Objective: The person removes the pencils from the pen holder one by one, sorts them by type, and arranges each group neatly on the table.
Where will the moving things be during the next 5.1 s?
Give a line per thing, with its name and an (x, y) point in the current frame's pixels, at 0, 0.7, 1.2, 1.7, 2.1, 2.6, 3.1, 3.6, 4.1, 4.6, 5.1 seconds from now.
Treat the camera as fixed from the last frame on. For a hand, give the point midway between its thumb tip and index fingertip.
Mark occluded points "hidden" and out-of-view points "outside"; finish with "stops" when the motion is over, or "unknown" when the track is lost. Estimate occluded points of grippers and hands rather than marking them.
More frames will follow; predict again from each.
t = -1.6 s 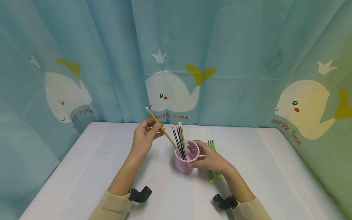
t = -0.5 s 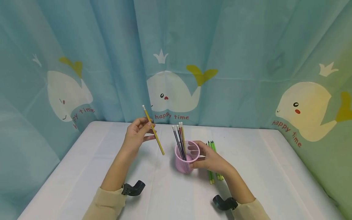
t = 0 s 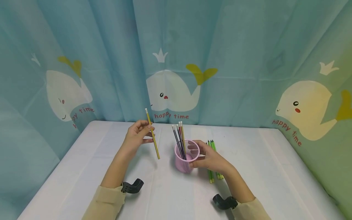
yellow striped pencil: (152, 134) (153, 142) (152, 148) (153, 153) (154, 156) (154, 160) stops
black striped pencil: (179, 145) (179, 145) (179, 145) (179, 145) (179, 145) (179, 145) (179, 145) (179, 145) (179, 145) (178, 141) (171, 132)
left hand: (151, 125) (153, 133) (154, 138) (156, 144) (157, 147) (157, 149) (162, 140) (173, 145) (177, 147) (176, 143) (169, 132)

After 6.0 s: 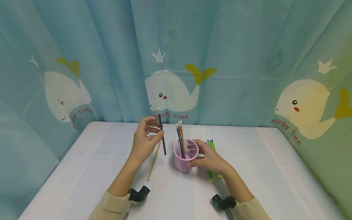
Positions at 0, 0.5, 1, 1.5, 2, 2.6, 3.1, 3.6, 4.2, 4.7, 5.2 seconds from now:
black striped pencil: (162, 131) (158, 134) (152, 137) (150, 144) (149, 150) (148, 154) (148, 157) (151, 159) stops
left hand: (160, 126) (158, 127) (153, 128) (153, 134) (152, 140) (152, 144) (152, 147) (152, 148) (161, 133) (172, 139) (179, 144)

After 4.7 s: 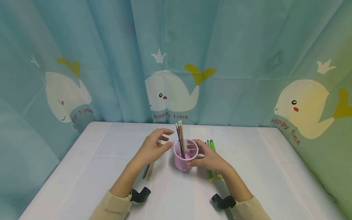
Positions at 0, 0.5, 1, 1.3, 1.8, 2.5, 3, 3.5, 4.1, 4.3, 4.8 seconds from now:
dark blue striped pencil: (181, 143) (181, 143) (181, 143) (180, 143) (176, 140) (171, 135) (167, 132) (160, 132) (158, 133) (155, 132) (146, 130)
left hand: (172, 139) (179, 143) (183, 146) (182, 146) (178, 141) (171, 133) (164, 128) (162, 128) (157, 126) (154, 122) (143, 120)

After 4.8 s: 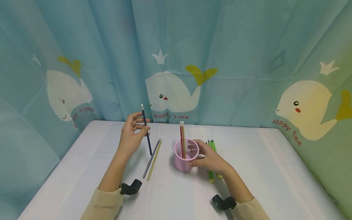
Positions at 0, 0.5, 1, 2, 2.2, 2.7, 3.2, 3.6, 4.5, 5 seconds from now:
dark blue striped pencil: (147, 130) (145, 132) (144, 135) (145, 146) (145, 148) (145, 151) (146, 153) (150, 157) stops
left hand: (144, 120) (142, 121) (143, 124) (148, 134) (148, 136) (148, 140) (149, 142) (149, 143) (157, 138) (172, 140)

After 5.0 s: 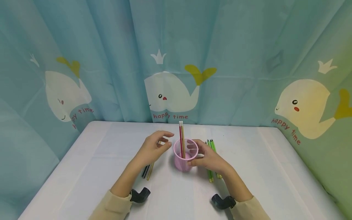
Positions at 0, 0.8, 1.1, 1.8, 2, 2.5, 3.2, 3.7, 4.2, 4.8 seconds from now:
red striped pencil: (181, 141) (181, 141) (181, 141) (181, 141) (181, 141) (179, 140) (176, 135) (172, 131) (166, 126) (160, 125)
left hand: (172, 140) (183, 146) (183, 147) (184, 147) (184, 147) (181, 144) (179, 139) (174, 134) (167, 129) (161, 125)

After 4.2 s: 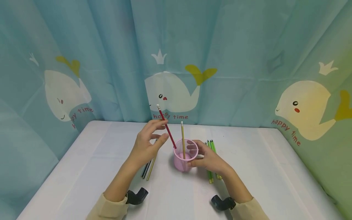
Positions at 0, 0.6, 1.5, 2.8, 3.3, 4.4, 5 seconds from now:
red striped pencil: (167, 126) (160, 125) (153, 129) (148, 135) (147, 139) (146, 147) (146, 151)
left hand: (168, 129) (162, 126) (153, 125) (147, 126) (147, 130) (147, 137) (148, 142)

